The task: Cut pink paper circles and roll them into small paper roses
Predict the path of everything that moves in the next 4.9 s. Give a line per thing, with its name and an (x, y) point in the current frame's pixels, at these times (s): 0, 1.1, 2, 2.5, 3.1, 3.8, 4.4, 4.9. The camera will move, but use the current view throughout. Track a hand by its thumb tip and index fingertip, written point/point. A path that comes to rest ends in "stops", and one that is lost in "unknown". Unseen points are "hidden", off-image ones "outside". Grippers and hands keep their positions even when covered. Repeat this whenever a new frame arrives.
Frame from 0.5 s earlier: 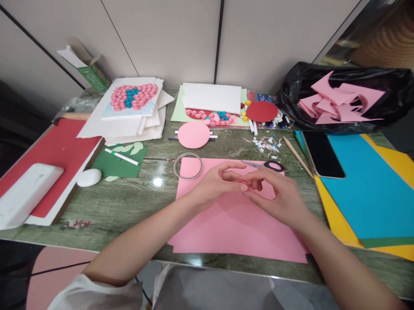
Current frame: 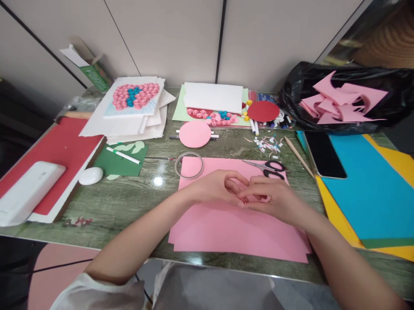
small rolled pink paper rose: (243, 197) (244, 197) (247, 182) (246, 178) (246, 181) (248, 181) (246, 186) (247, 178)
left hand: (245, 209)/(252, 188) (245, 204)/(252, 183) (250, 186)/(247, 165) (252, 186)/(243, 163) (251, 189)/(247, 166) (251, 186)/(245, 169) (249, 189)/(244, 173) (250, 182)/(242, 170)
right hand: (243, 202)/(237, 201) (242, 200)/(239, 199) (250, 187)/(250, 179) (250, 182)/(250, 183) (248, 183)/(250, 185) (250, 180)/(252, 185) (247, 187)/(250, 191) (249, 178)/(251, 183)

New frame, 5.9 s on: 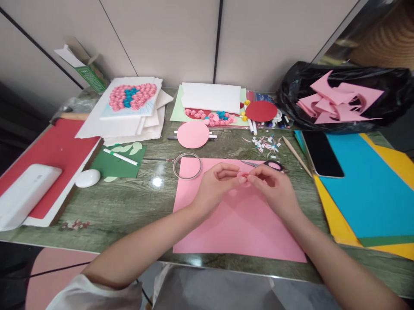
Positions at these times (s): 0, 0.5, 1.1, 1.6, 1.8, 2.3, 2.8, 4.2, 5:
left hand: (246, 179)/(238, 171) (245, 182)/(235, 172) (246, 182)/(239, 177) (249, 186)/(241, 180) (249, 184)/(242, 178) (246, 182)/(244, 179) (248, 185)/(245, 180) (238, 181)/(250, 178) (251, 186)/(253, 178)
right hand: (248, 177)/(249, 183) (248, 176)/(247, 182) (245, 177)/(245, 181) (245, 183)/(244, 183) (247, 180)/(245, 180) (248, 180)/(244, 178) (251, 183)/(247, 178) (251, 184)/(250, 182) (255, 183)/(251, 179)

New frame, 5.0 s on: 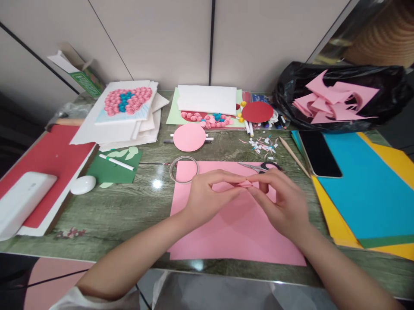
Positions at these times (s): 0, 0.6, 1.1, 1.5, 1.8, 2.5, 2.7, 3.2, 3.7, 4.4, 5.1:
small rolled pink paper rose: (246, 185) (244, 185) (240, 180) (240, 181) (240, 189) (241, 181) (241, 182) (237, 182) (248, 190) (252, 191) (244, 185)
left hand: (246, 190)/(248, 182) (247, 191)/(247, 186) (244, 186)/(242, 178) (244, 187)/(242, 180) (242, 194)/(242, 188) (245, 188)/(242, 178) (244, 186)/(240, 179) (237, 184)/(240, 183) (238, 194)/(251, 191) (245, 199)/(253, 198) (238, 186)/(249, 180)
right hand: (250, 187)/(246, 183) (245, 185)/(245, 190) (244, 180)/(245, 187) (244, 181)/(245, 187) (241, 189)/(243, 193) (245, 183)/(244, 188) (244, 183)/(240, 184) (243, 184)/(241, 179) (251, 190)/(249, 187) (255, 191)/(255, 190) (246, 185)/(251, 182)

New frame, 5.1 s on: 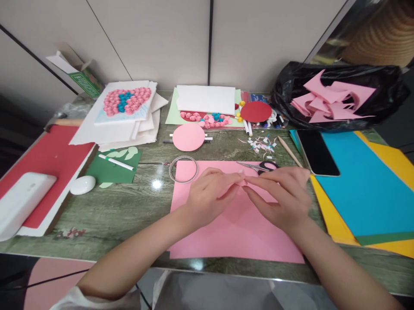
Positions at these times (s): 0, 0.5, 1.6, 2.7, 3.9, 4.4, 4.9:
left hand: (237, 185)/(247, 179) (239, 191)/(238, 169) (245, 193)/(238, 170) (246, 190)/(244, 182) (240, 183)/(245, 180) (242, 185)/(242, 184) (244, 187)/(240, 185)

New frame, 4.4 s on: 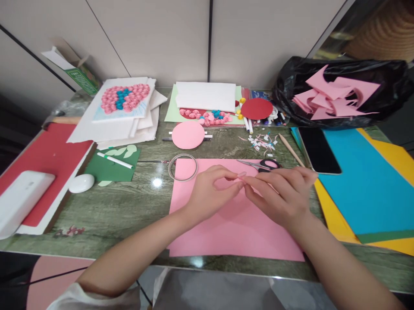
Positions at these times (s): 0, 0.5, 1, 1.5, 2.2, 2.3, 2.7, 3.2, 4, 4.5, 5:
small rolled pink paper rose: (242, 179) (241, 179) (240, 183) (244, 191) stops
left hand: (242, 184)/(243, 182) (244, 185)/(240, 183) (243, 188)/(237, 189) (246, 199)/(244, 197) (246, 201)/(247, 197) (246, 201)/(245, 197) (247, 203)/(245, 199) (247, 203)/(245, 199) (248, 203)/(245, 199) (247, 201)/(246, 197) (247, 200)/(244, 197)
right hand: (248, 181)/(245, 180) (248, 182)/(244, 180) (252, 183)/(249, 178) (249, 191)/(244, 188) (249, 193)/(247, 189) stops

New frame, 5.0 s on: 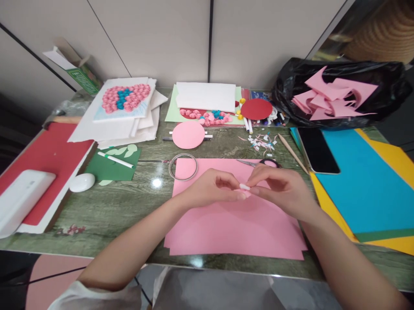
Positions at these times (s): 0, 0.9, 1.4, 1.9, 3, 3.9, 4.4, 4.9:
small rolled pink paper rose: (245, 190) (241, 190) (240, 190) (240, 192) (240, 200) (240, 206) stops
left hand: (247, 198)/(244, 196) (243, 196)/(242, 195) (241, 195)/(241, 194) (240, 199)/(241, 196) (240, 206)/(242, 202) (238, 215)/(242, 208) stops
right hand: (250, 189)/(247, 187) (250, 187)/(243, 188) (248, 187)/(244, 190) (250, 191)/(245, 191) (249, 198)/(245, 197) (249, 202)/(244, 203) (250, 201)/(243, 201) (248, 203)/(246, 206)

